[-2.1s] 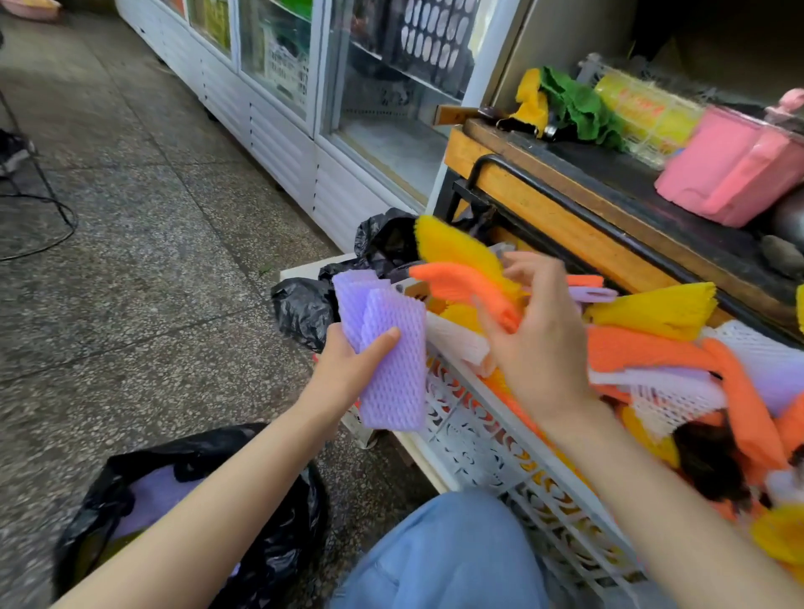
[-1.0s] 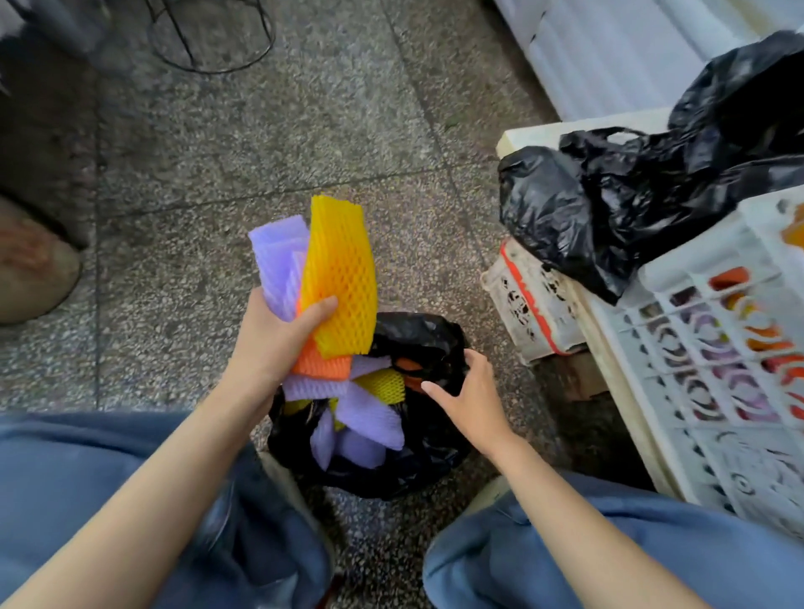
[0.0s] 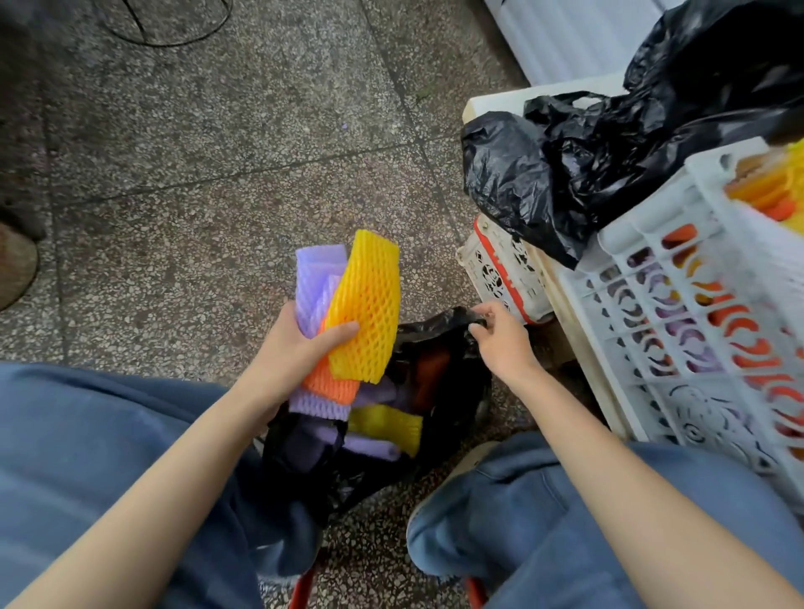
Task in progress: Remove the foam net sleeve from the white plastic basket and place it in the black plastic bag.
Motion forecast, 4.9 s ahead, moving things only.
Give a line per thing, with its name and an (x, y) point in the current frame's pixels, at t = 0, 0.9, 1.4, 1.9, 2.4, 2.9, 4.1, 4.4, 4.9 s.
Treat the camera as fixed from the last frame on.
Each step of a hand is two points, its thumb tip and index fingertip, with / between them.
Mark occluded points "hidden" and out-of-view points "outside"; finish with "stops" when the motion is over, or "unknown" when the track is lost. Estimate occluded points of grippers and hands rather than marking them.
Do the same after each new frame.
black plastic bag: (383, 414) (384, 449) (402, 447) (404, 441) (404, 425) (503, 387) stops
bunch of purple foam net sleeves: (319, 301) (420, 388) (462, 445) (472, 405) (441, 410) (424, 470) stops
yellow and orange foam net sleeves: (361, 314) (432, 439) (441, 499) (468, 451) (453, 462) (424, 483) stops
left hand: (362, 329)/(343, 302) (409, 446)/(399, 382) (433, 494)/(450, 427) (446, 445)/(450, 395) (416, 452)/(429, 419) (654, 452)/(637, 420) outside outside outside
right hand: (474, 325)/(473, 310) (523, 404)/(515, 385) (533, 411)/(529, 398) (536, 416)/(531, 399) (556, 424)/(554, 402) outside unknown

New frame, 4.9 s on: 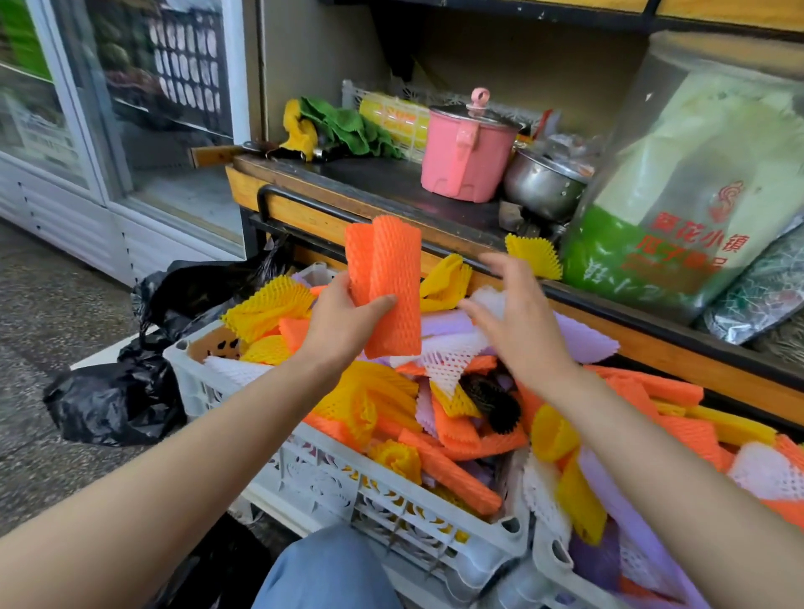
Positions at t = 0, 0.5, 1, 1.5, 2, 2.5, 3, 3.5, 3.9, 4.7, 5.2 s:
black plastic bag: (214, 571) (214, 571) (214, 571) (214, 571) (214, 571) (214, 571) outside outside outside outside outside
orange foam net sleeve: (396, 286) (383, 293) (323, 281) (286, 292) (229, 266) outside outside outside outside outside outside
orange foam net sleeve: (361, 264) (349, 270) (294, 285) (256, 296) (198, 276) outside outside outside outside outside hidden
yellow foam net sleeve: (534, 256) (507, 239) (356, 311) (317, 321) (276, 288) outside outside outside outside outside outside
folded yellow foam net sleeve: (443, 284) (443, 284) (443, 284) (427, 292) (316, 231) outside outside outside outside outside outside
left hand: (391, 291)/(375, 273) (384, 292)/(369, 284) (346, 308)/(337, 302) (309, 315)/(296, 307) (260, 287)/(244, 285) outside/(20, 381) outside outside outside outside outside/(158, 608)
right hand: (467, 298)/(491, 253) (504, 251)/(514, 236) (367, 348)/(374, 313) (439, 282)/(467, 283) (331, 265)/(338, 228) outside (114, 594)/(145, 572) outside (185, 594)/(178, 584) (210, 585)/(203, 573) (252, 557)/(237, 544)

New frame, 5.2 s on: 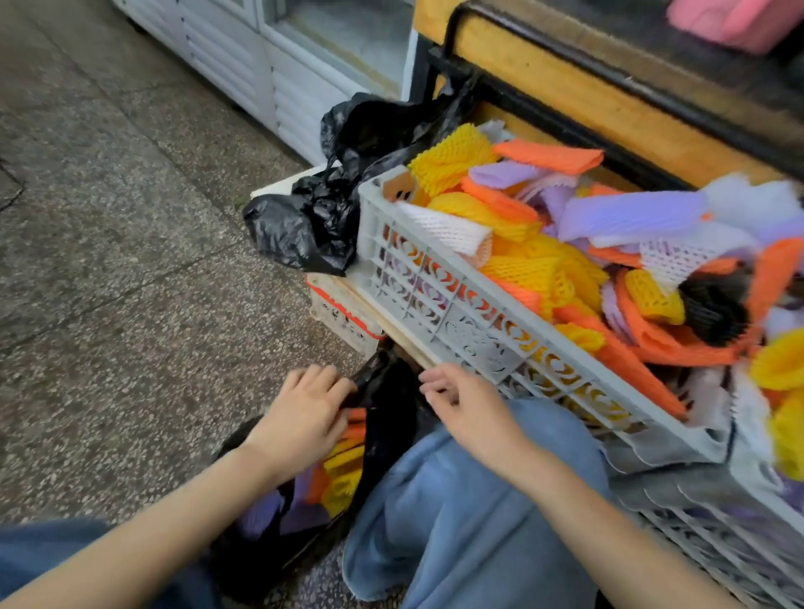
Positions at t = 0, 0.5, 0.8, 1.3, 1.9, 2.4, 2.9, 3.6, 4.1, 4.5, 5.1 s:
purple foam net sleeve: (631, 213) (631, 213) (631, 213) (621, 191) (586, 237) (500, 261) (454, 256) (466, 199) (458, 283) (414, 285) (344, 375)
black foam net sleeve: (714, 311) (714, 311) (714, 311) (749, 285) outside (612, 222) (523, 217) (537, 133) (515, 25) (474, 32) (353, 236)
white open-mesh foam net sleeve: (678, 255) (678, 255) (678, 255) (678, 255) (678, 255) (678, 255) (648, 244) (631, 78) (480, 136) (444, 144) (343, 263)
purple and white foam net sleeves: hidden hidden hidden hidden hidden hidden hidden hidden (577, 272) (581, 288) (560, 191)
left hand: (351, 411)/(352, 399) (585, 275)/(591, 240) (646, 262)/(647, 192) (660, 191)/(639, 187) (644, 188)/(631, 201) (593, 269)/(562, 255) (515, 248)/(501, 242) (540, 179)/(514, 171) (500, 166)/(496, 132) (450, 166)/(431, 134) (362, 272)/(341, 255)
right hand: (434, 385)/(420, 372) (726, 291)/(787, 250) (686, 317)/(781, 263) (763, 287)/(776, 278) outside (598, 343)/(608, 316) (670, 263)/(688, 225) (644, 125)/(645, 87) (544, 215)/(529, 154) (544, 327)/(573, 245) (558, 252)/(569, 203)

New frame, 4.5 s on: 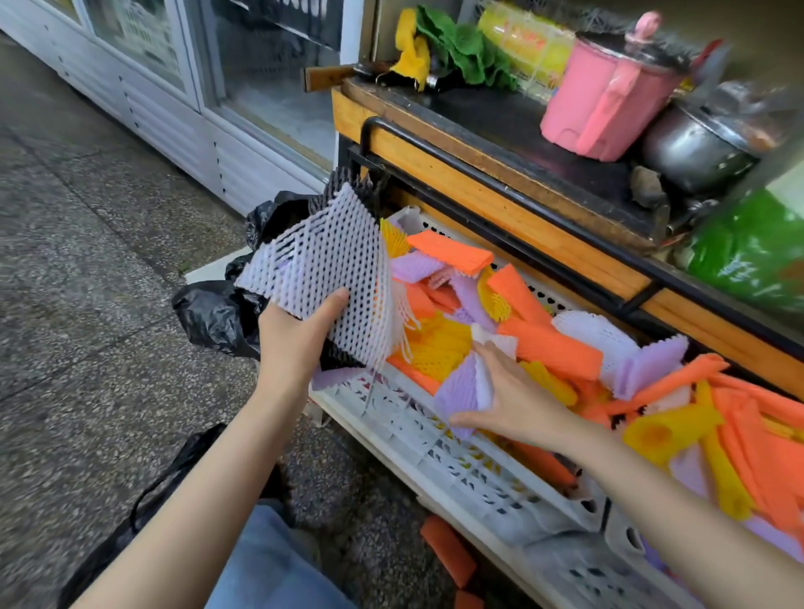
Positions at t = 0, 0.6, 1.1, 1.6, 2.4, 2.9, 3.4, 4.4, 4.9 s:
purple foam net sleeve: (333, 377) (269, 468) (242, 449) (181, 489) hidden hidden hidden hidden hidden
black foam net sleeve: (349, 191) (267, 341) (222, 424) (186, 362) (336, 435) (327, 442) (315, 460) (355, 459) (343, 453)
white open-mesh foam net sleeve: (333, 276) (242, 384) (166, 371) (142, 395) (307, 455) (303, 462) (293, 483) (335, 480) (321, 477)
purple and white foam net sleeves: (469, 383) (409, 340) (222, 361) (189, 401) (337, 479) (335, 481) (324, 502) (357, 488) (343, 484)
orange foam net sleeve: (448, 550) (448, 550) (448, 550) (448, 550) (448, 550) (421, 539) (388, 525) (378, 509) (364, 503)
left hand: (343, 289)/(322, 268) (270, 384)/(254, 364) (210, 388)/(210, 385) (191, 413)/(183, 408) (328, 482)/(316, 465) (325, 486)/(309, 472) (316, 509)/(297, 496) (360, 517)/(339, 497) (348, 509)/(324, 486)
right hand: (443, 418)/(471, 333) (429, 371)/(436, 328) (230, 394)/(236, 364) (201, 438)/(201, 415) (420, 567)/(435, 539) unknown

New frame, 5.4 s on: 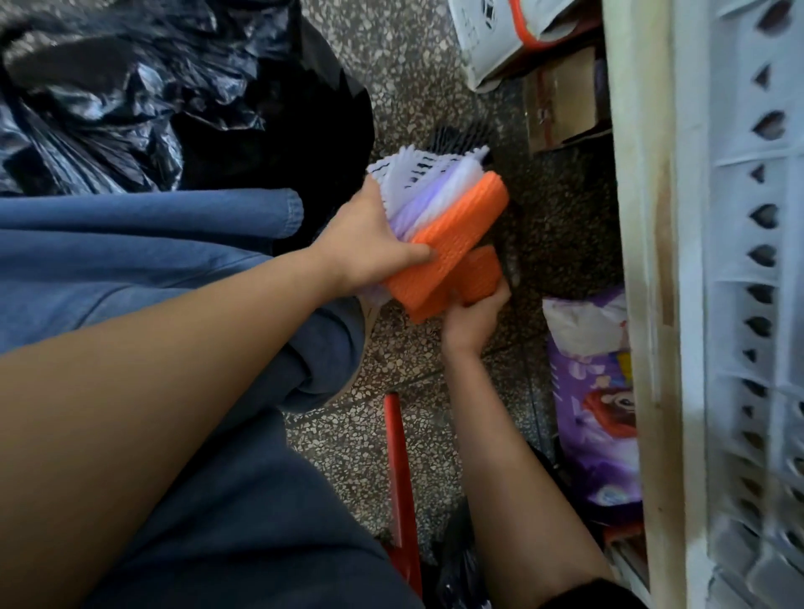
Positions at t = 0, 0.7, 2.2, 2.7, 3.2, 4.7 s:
black plastic bag: (188, 107) (188, 107) (188, 107) (188, 107) (158, 181) (152, 212)
purple foam net sleeve: hidden hidden hidden (129, 233) (271, 225) (175, 276)
black foam net sleeve: (459, 138) outside hidden outside (246, 23) (32, 60)
white open-mesh foam net sleeve: (408, 176) (277, 49) hidden outside (190, 172) (69, 225)
purple and white foam net sleeves: (437, 197) (342, 75) hidden (256, 85) (357, 94) (192, 124)
orange foam net sleeve: (450, 241) (382, 146) hidden hidden (411, 88) (205, 56)
orange foam net sleeve: (465, 279) (465, 177) hidden hidden hidden (194, 78)
left hand: (437, 250)/(396, 185) (366, 162)/(292, 133) unknown
right hand: (456, 293)/(498, 278) (478, 164)/(519, 135) unknown

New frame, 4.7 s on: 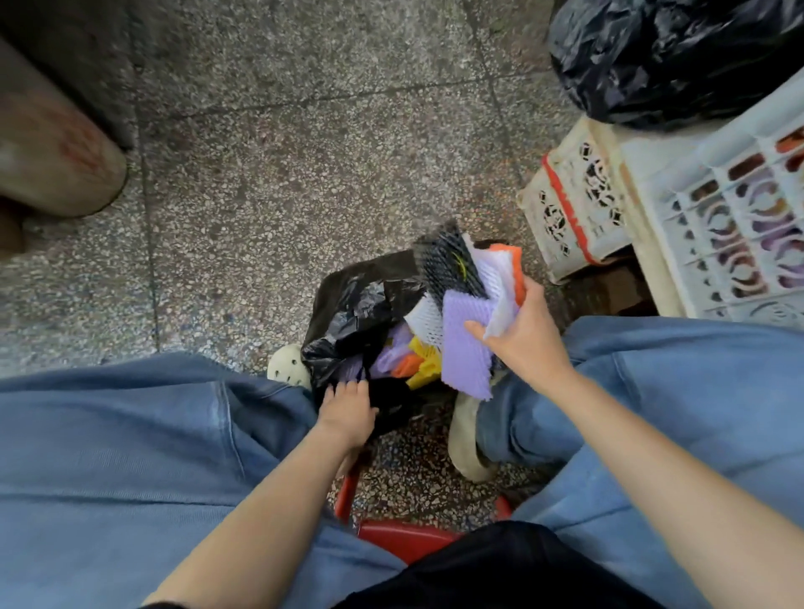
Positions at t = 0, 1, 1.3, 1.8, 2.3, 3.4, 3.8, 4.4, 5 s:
black plastic bag: (377, 333) (406, 317) (401, 324) (390, 294) (405, 304) (483, 322) stops
purple foam net sleeve: (466, 343) (498, 395) (404, 317) (399, 332) (395, 347) hidden hidden hidden hidden
black foam net sleeve: (448, 266) (424, 339) (354, 261) hidden hidden hidden hidden hidden hidden
white open-mesh foam net sleeve: (430, 319) (471, 353) (408, 280) (388, 329) (385, 327) hidden hidden hidden hidden
purple and white foam net sleeves: (496, 286) (462, 327) (403, 243) (370, 302) (374, 303) hidden hidden hidden hidden
orange foam net sleeve: (509, 267) (463, 310) (411, 229) (375, 286) (379, 282) hidden hidden hidden hidden
orange foam net sleeve: (518, 274) (472, 312) (421, 227) (379, 278) (381, 268) hidden hidden hidden hidden
left hand: (374, 401)/(358, 375) (338, 291)/(342, 291) (312, 292)/(319, 293) (286, 284)/(292, 277) (324, 282)/(328, 274) outside outside outside outside
right hand: (468, 324)/(514, 276) (462, 368)/(469, 301) (395, 301)/(431, 228) (382, 329)/(385, 271) (398, 335)/(393, 276) outside outside unknown

